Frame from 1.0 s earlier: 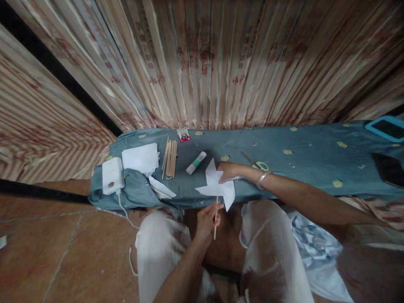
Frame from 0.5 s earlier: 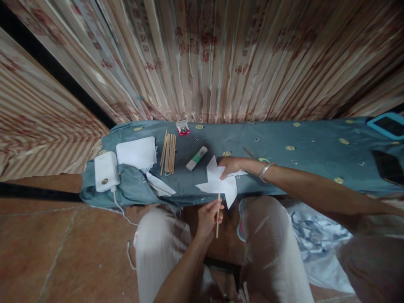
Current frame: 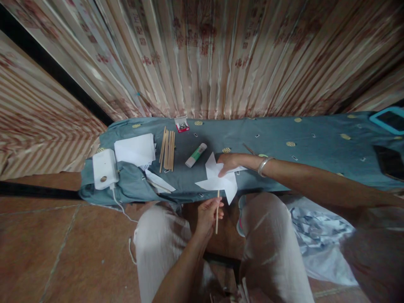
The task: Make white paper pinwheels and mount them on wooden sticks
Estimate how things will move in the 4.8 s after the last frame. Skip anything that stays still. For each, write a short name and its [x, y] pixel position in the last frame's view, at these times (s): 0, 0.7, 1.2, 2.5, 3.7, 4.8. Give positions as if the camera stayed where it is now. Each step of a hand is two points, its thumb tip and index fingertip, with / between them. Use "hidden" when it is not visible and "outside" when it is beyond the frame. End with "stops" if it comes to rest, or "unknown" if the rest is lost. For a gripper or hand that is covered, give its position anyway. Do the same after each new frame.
white paper pinwheel on a wooden stick: [219, 178] [219, 178] [219, 178] [219, 178] [227, 165] [230, 179]
left hand: [222, 198]/[222, 199] [220, 197]/[221, 203] [218, 196]/[220, 203] [228, 196]/[229, 203] [234, 189]/[231, 194] [234, 199]/[235, 206]
right hand: [221, 178]/[219, 174] [220, 179]/[221, 175] [221, 178]/[221, 175] [219, 178]/[222, 176] [230, 160]/[228, 163] [229, 180]/[230, 172]

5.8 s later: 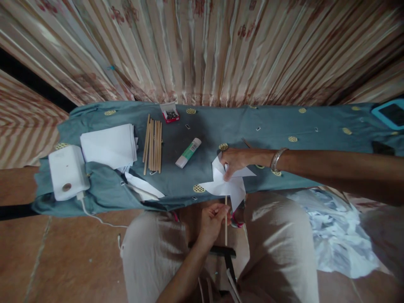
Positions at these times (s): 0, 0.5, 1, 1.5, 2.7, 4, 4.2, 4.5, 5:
white paper pinwheel on a wooden stick: [227, 181] [226, 181] [230, 180] [239, 169] [213, 109] [228, 110] [224, 112] [232, 115] [229, 111]
left hand: [232, 205]/[229, 212] [235, 205]/[233, 212] [236, 210]/[233, 214] [246, 204]/[237, 208] [221, 144]/[220, 145] [224, 152]/[223, 147] [223, 152]/[221, 148] [225, 155]/[224, 151] [223, 152]/[221, 149]
right hand: [225, 183]/[224, 175] [226, 181]/[226, 175] [222, 176]/[230, 171] [257, 133]/[240, 150] [216, 162]/[212, 166] [241, 135]/[234, 144] [261, 124]/[252, 136] [265, 119]/[261, 120] [258, 124]/[247, 129]

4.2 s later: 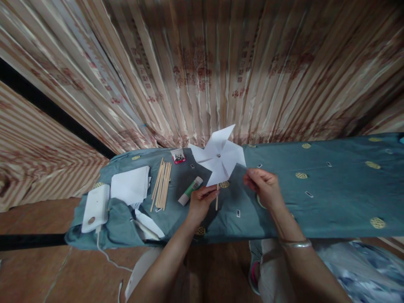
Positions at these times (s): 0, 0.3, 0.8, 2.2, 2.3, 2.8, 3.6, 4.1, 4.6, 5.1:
white paper pinwheel on a wooden stick: [219, 157] [225, 159] [222, 157] [225, 160] [226, 161] [224, 159] [221, 157] [224, 159] stops
right hand: [247, 169]/[244, 178] [253, 163]/[251, 163] [246, 169]/[240, 172] [260, 166]/[257, 168] [258, 164]/[255, 163] [246, 172]/[244, 175] [228, 182]/[229, 188] [220, 187]/[221, 192] [260, 167]/[259, 169] [249, 172]/[250, 171]

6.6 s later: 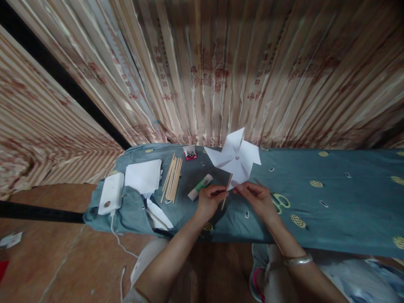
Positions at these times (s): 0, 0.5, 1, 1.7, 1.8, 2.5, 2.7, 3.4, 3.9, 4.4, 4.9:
right hand: [238, 186]/[236, 190] [272, 167]/[268, 164] [268, 171]/[269, 171] [253, 179]/[252, 183] [250, 180]/[250, 185] [232, 188]/[233, 192] [231, 187]/[231, 192] [268, 170]/[264, 170] [267, 168]/[261, 163] [264, 173]/[261, 175] [252, 179]/[249, 183]

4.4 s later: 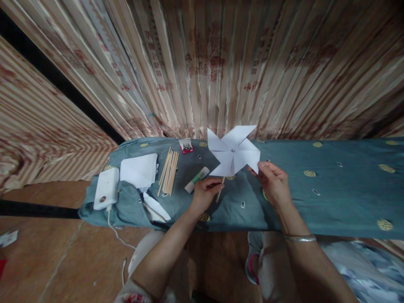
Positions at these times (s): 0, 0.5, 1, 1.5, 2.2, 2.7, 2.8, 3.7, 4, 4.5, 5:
right hand: [259, 164]/[256, 166] [247, 170]/[245, 174] [236, 175]/[236, 181] [227, 178]/[226, 181] [265, 159]/[263, 155] [265, 161]/[262, 161] [264, 162]/[263, 162] [244, 171]/[246, 174] [234, 175]/[237, 179] [222, 179]/[227, 181] [220, 178]/[223, 181]

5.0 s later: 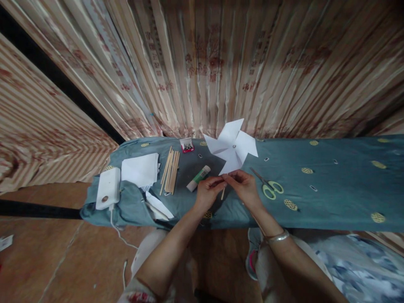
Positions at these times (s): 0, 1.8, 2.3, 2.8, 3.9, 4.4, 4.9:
white paper pinwheel on a wooden stick: [234, 146] hidden [315, 151] stops
left hand: [227, 183]/[227, 180] [225, 195]/[225, 194] [219, 214]/[221, 221] [165, 217]/[163, 232] [146, 181]/[147, 182] [150, 186]/[148, 183] [149, 187]/[148, 183]

